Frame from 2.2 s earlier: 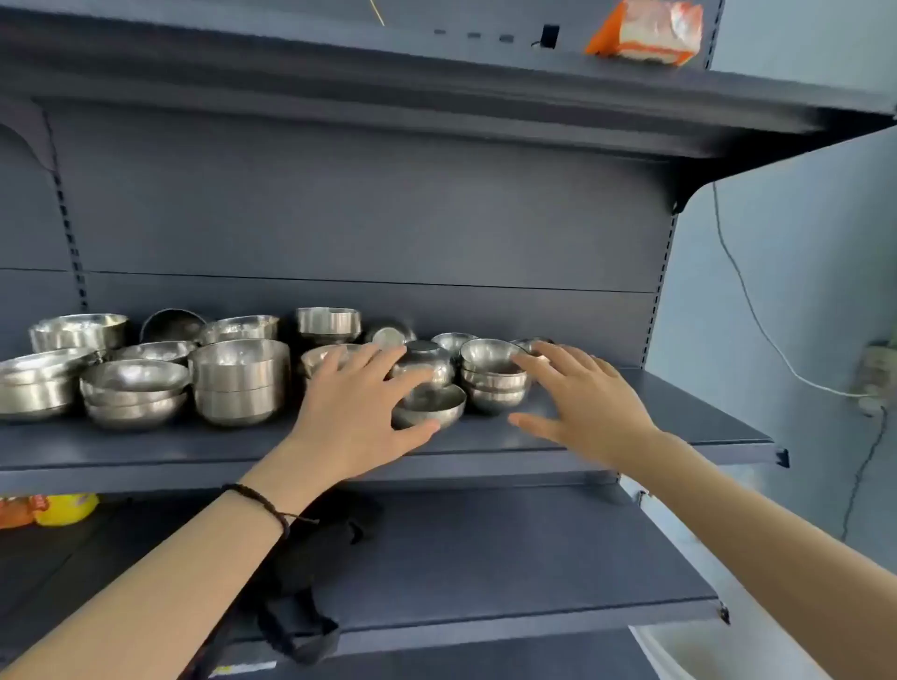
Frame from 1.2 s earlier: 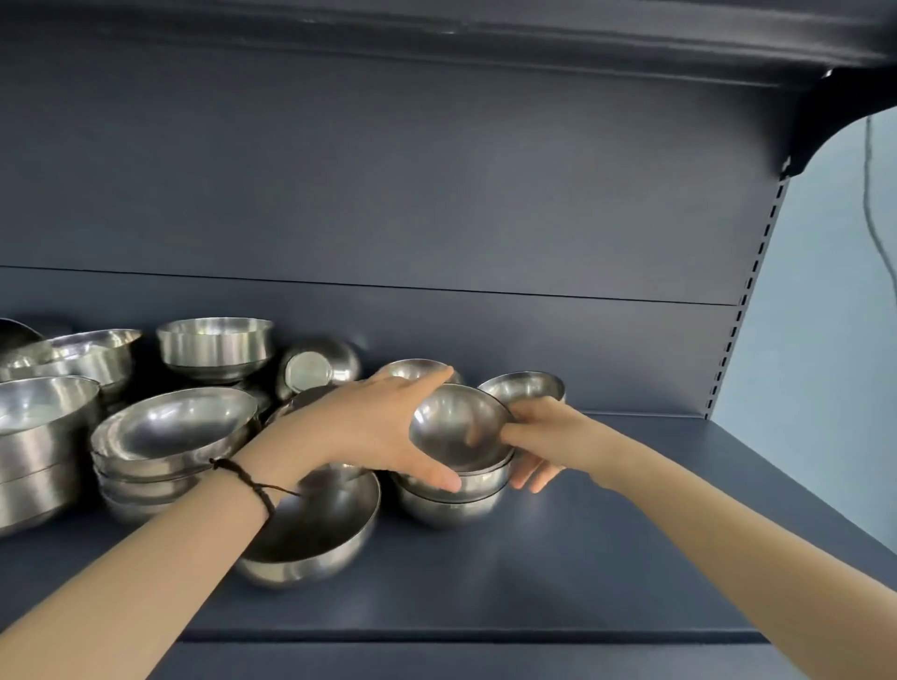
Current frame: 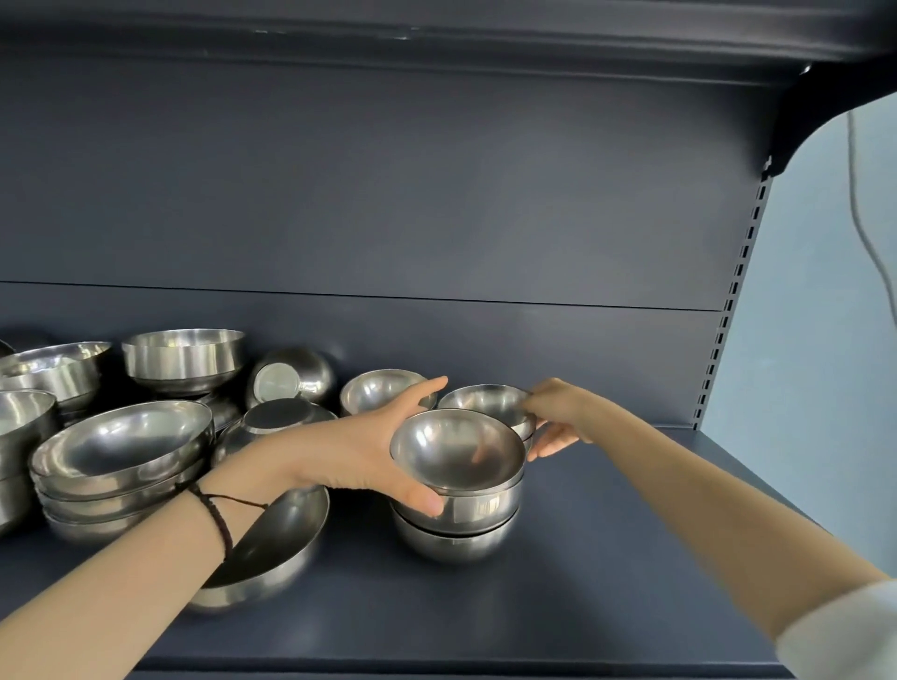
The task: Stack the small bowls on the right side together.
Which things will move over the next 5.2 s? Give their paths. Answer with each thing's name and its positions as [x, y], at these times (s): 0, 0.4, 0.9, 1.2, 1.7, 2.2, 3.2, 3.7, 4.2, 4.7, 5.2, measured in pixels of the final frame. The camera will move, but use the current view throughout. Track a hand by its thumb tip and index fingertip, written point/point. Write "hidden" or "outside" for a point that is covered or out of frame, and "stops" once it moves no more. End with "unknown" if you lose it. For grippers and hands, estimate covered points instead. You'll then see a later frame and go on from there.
short stack of small steel bowls: [457, 484] [450, 494] [450, 494] [450, 494] [450, 494] [459, 507] [516, 479] stops
pair of small steel bowls: [489, 407] [517, 390] [482, 358] [462, 375] [455, 424] [476, 420] [538, 408] stops
pair of small steel bowls: [383, 393] [383, 393] [383, 393] [383, 393] [383, 393] [383, 393] [383, 393] [396, 419] [396, 421] [399, 428] [400, 432]
left hand: [444, 512]/[450, 376] [459, 390]/[433, 334] [472, 360]/[440, 319] [438, 389]/[436, 357] [434, 446]/[414, 375] [473, 449]/[436, 371] [383, 383]/[376, 357] [366, 401]/[390, 382] [374, 401]/[408, 378] [368, 398]/[409, 383] [365, 409]/[391, 406]
right hand: [527, 414]/[518, 427] [560, 386]/[549, 395] [519, 307]/[508, 343] [485, 400]/[498, 342] [482, 467]/[492, 394] [460, 516]/[501, 391] [529, 493]/[567, 396] [531, 492]/[567, 396] [527, 495]/[564, 402] [525, 492]/[564, 400] [533, 488]/[565, 401]

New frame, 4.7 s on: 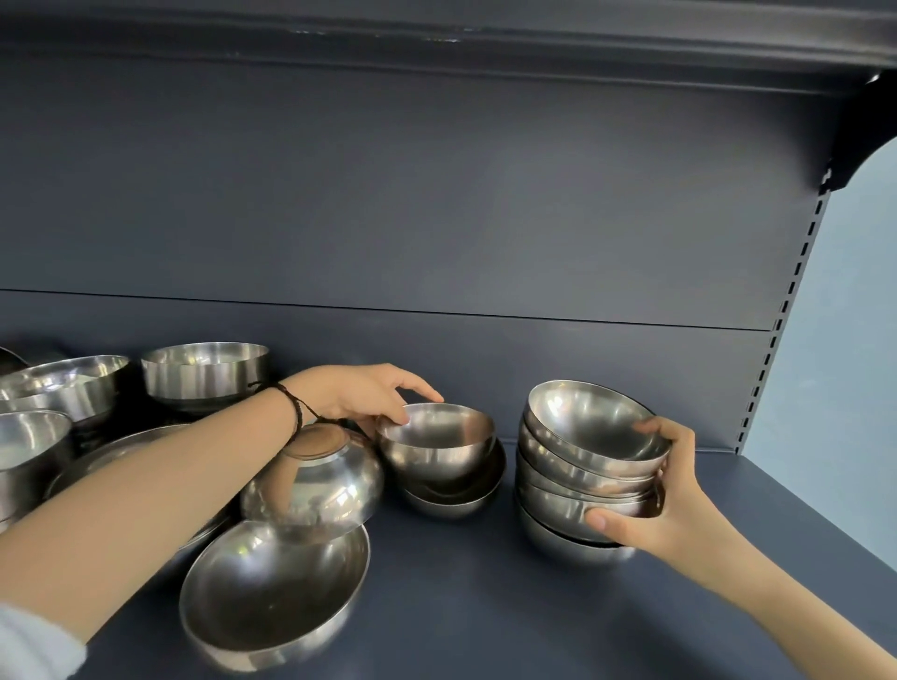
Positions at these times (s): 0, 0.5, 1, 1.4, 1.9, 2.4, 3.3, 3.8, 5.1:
short stack of small steel bowls: [576, 523] [578, 522] [589, 518] [601, 523] [601, 523] [601, 523] [600, 525] [587, 492] [589, 472]
pair of small steel bowls: [593, 439] [594, 440] [599, 437] [603, 451] [603, 451] [603, 451] [611, 471] [599, 445] [579, 422]
pair of small steel bowls: [442, 457] [445, 463] [504, 334] [625, 360] [648, 347] [633, 371] [641, 408] [614, 384] [586, 368]
left hand: [399, 419]/[441, 403] [395, 431]/[423, 427] [436, 317]/[461, 309] [513, 340]/[534, 324] [582, 278]/[560, 325] [623, 344]/[575, 330] [631, 411]/[545, 341] [627, 394]/[545, 336] [247, 539]/[282, 431]
right hand: [587, 535]/[623, 430] [592, 529]/[624, 432] [604, 527]/[639, 386] [591, 392]/[629, 289] [612, 363]/[653, 273] [655, 348]/[691, 288] [606, 472]/[692, 375] [581, 433]/[669, 355] [350, 527]/[343, 432]

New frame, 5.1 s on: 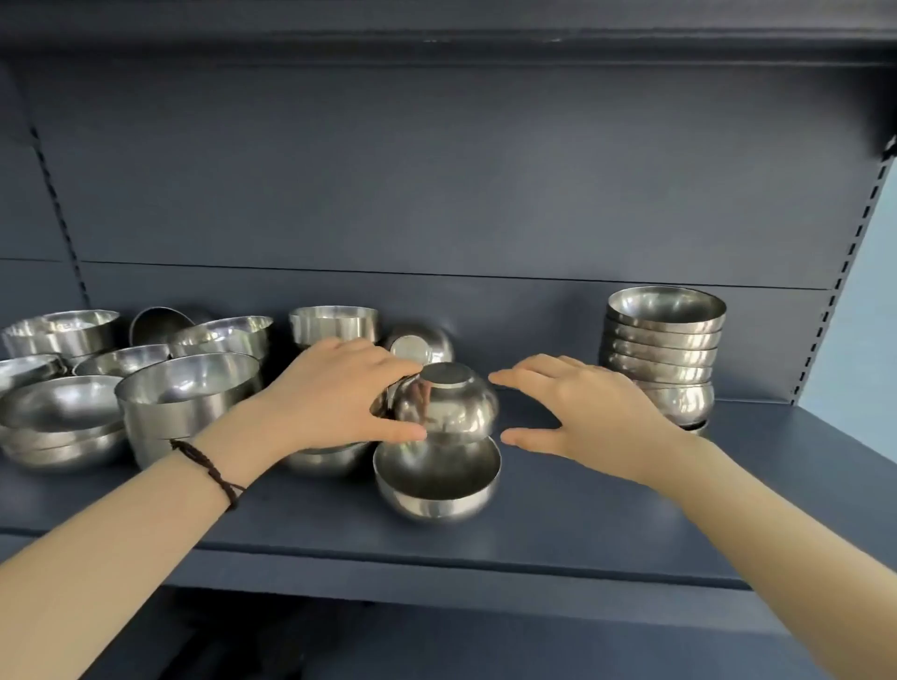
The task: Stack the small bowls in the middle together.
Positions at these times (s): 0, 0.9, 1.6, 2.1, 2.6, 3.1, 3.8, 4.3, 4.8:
small round steel bowl: [446, 401] [456, 315] [426, 339] [432, 370] [446, 438] [481, 433] [518, 431] [493, 435] [492, 434]
small round steel bowl: [437, 477] [437, 477] [437, 477] [437, 477] [437, 477] [437, 477] [534, 479] [506, 482] [502, 484]
left hand: [430, 430]/[426, 366] [450, 397]/[392, 271] [431, 391]/[390, 274] [423, 397]/[389, 315] [457, 465]/[403, 377] [503, 475]/[430, 381] [521, 487]/[500, 404] [491, 506]/[463, 393] [484, 500]/[452, 395]
right hand: [498, 426]/[483, 362] [473, 291]/[456, 306] [441, 382]/[470, 288] [460, 398]/[495, 325] [474, 470]/[503, 394] [512, 481]/[526, 402] [567, 426]/[548, 380] [452, 362]/[409, 318] [450, 373]/[388, 331]

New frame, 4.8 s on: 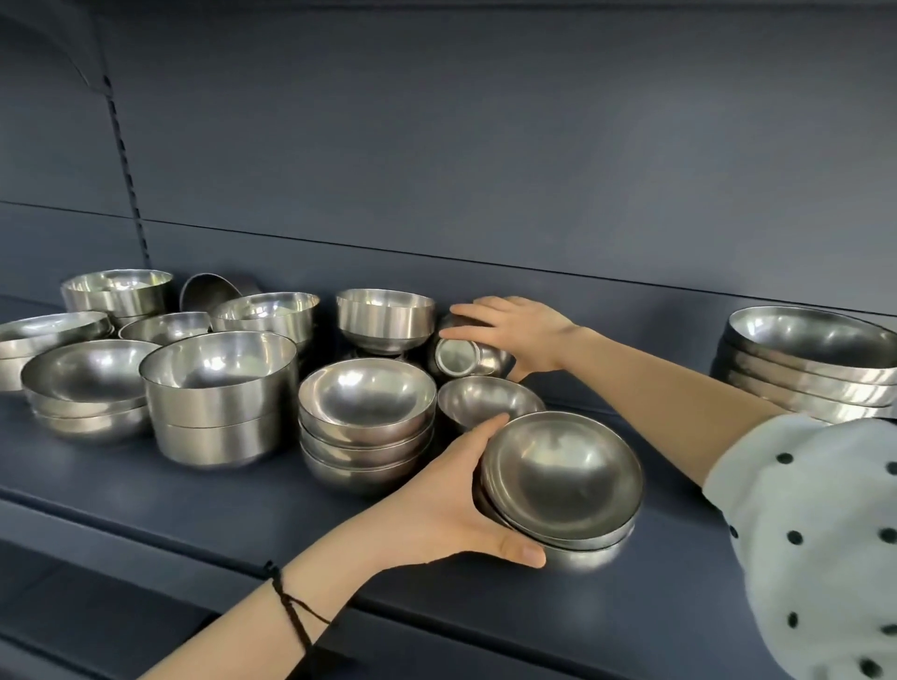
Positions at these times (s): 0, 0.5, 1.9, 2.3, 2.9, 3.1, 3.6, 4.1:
small round steel bowl: [562, 475] [563, 476] [561, 482] [561, 482] [565, 518] [568, 510] [515, 372] [501, 395]
small round steel bowl: [572, 548] [574, 549] [558, 544] [558, 544] [570, 556] [573, 546] [512, 399] [498, 415]
small steel bowl with round base: [469, 351] [488, 344] [613, 324] [601, 377] [567, 461] [570, 450] [518, 333] [507, 357]
left hand: [547, 565]/[513, 414] [547, 565]/[510, 409] [593, 407]/[550, 285] [582, 429]/[533, 319] [548, 545]/[522, 426] [553, 539]/[536, 419] [494, 391]/[509, 355] [483, 417]/[480, 359]
right hand: [509, 380]/[444, 324] [523, 369]/[458, 320] [713, 279]/[625, 315] [630, 444]/[657, 329] [586, 542]/[636, 404] [580, 542]/[629, 390] [520, 383]/[573, 293] [508, 405]/[554, 320]

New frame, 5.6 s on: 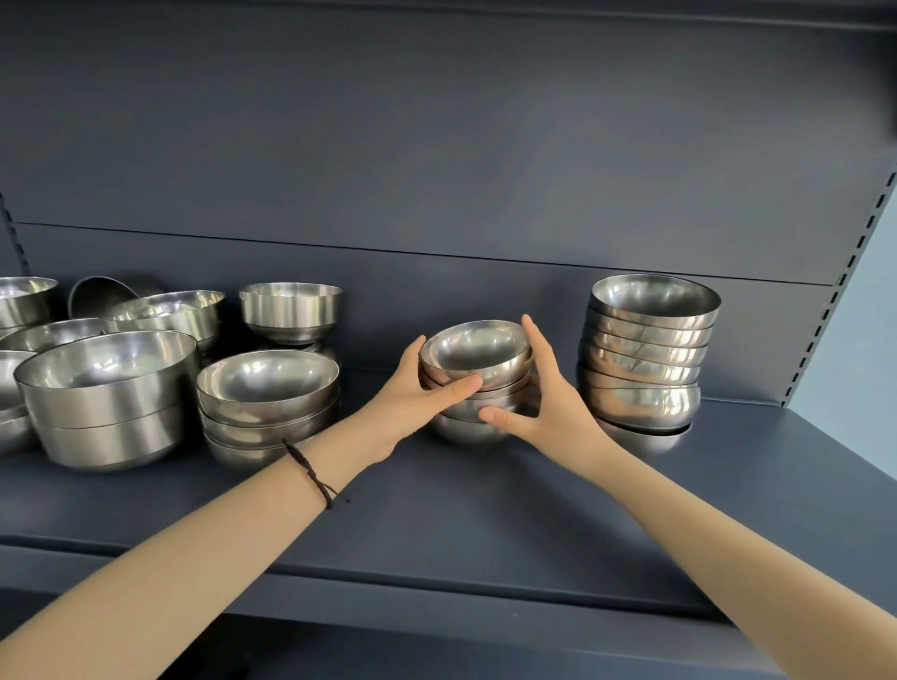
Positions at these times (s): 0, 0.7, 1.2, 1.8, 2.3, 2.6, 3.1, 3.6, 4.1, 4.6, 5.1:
small round steel bowl: [476, 391] [484, 389] [480, 388] [473, 385] [450, 384] [450, 384] [450, 384] [450, 384] [450, 384] [454, 388] [425, 387]
small round steel bowl: [472, 409] [482, 407] [480, 406] [472, 404] [475, 406] [475, 406] [475, 406] [475, 406] [475, 406] [465, 407] [433, 402]
small steel bowl with round base: [475, 355] [484, 353] [477, 351] [468, 349] [438, 352] [438, 352] [438, 352] [438, 352] [438, 352] [451, 372] [424, 373]
small round steel bowl: [469, 429] [480, 427] [471, 426] [462, 423] [466, 424] [466, 424] [466, 424] [466, 424] [466, 424] [461, 423] [424, 418]
stack of three steel bowls: [268, 407] [268, 407] [261, 410] [293, 404] [294, 402] [295, 402] [316, 321] [457, 295] [477, 314] [470, 315] [443, 312]
left hand: [482, 378]/[425, 337] [383, 370]/[379, 321] [305, 413]/[292, 323] [301, 395]/[286, 330] [300, 401]/[305, 365] [300, 404]/[300, 352] [306, 337]/[315, 276] [456, 315]/[443, 284] [472, 338]/[454, 291] [469, 352]/[437, 295] [440, 345]/[406, 292]
right hand: [480, 410]/[521, 315] [503, 395]/[514, 339] [505, 387]/[513, 339] [496, 385]/[514, 335] [306, 425]/[383, 349] [306, 425]/[382, 353] [316, 358]/[412, 270] [437, 313]/[520, 245] [468, 338]/[539, 267] [462, 364]/[512, 296] [430, 357]/[499, 303]

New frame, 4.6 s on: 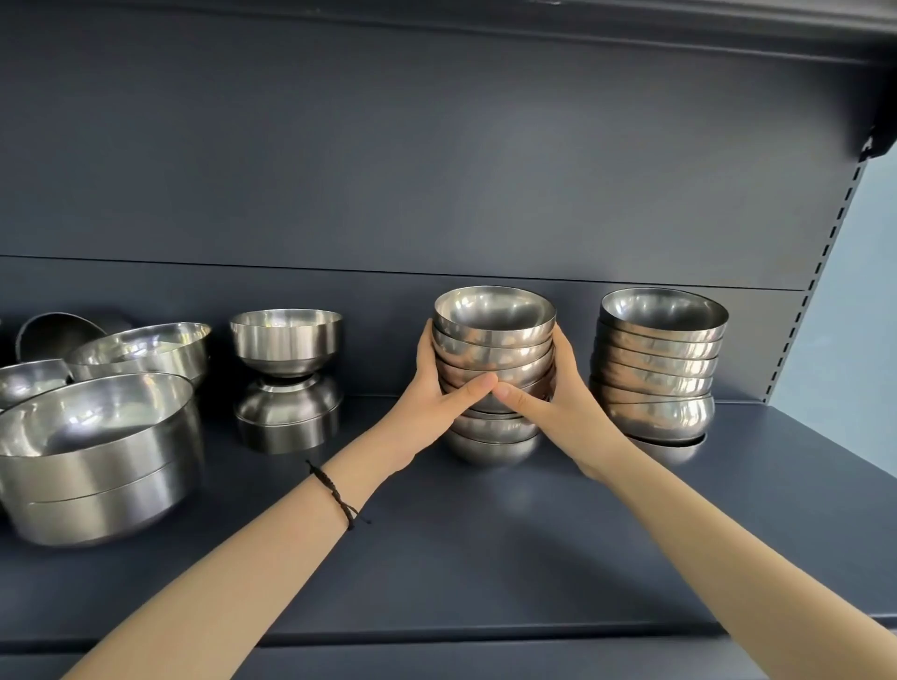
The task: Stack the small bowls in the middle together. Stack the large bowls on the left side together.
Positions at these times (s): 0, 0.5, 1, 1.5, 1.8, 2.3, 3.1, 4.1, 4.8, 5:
small round steel bowl: [492, 418] [456, 417] [458, 419] [461, 417] [461, 417] [461, 417] [461, 417] hidden hidden hidden
small round steel bowl: [492, 433] [456, 430] [458, 435] [460, 432] [460, 432] [460, 432] [460, 432] hidden hidden hidden
small steel bowl with round base: [492, 402] [456, 403] stops
small round steel bowl: [492, 451] [454, 450] [457, 454] [448, 443] stops
stack of three steel bowls: [493, 338] [463, 336] stops
pair of large straight-sided steel bowls: [98, 457] [98, 457] [98, 457] [98, 457] [98, 457] [98, 457] [131, 455] [169, 290] [267, 290] [266, 288]
left hand: [495, 377]/[450, 318] [463, 371]/[417, 315] [449, 427]/[425, 356] [403, 479]/[385, 430] [328, 496]/[326, 437] outside/[2, 384] [103, 451]/[95, 367] [146, 328]/[134, 235] [262, 316]/[238, 260] [260, 316]/[236, 258]
right hand: [490, 390]/[529, 315] [457, 385]/[515, 322] [463, 423]/[518, 331] [491, 488]/[507, 448] [410, 508]/[405, 424] [136, 492]/[167, 376] [75, 491]/[213, 380] [134, 297]/[265, 251] [237, 289]/[326, 259] [229, 289]/[324, 259]

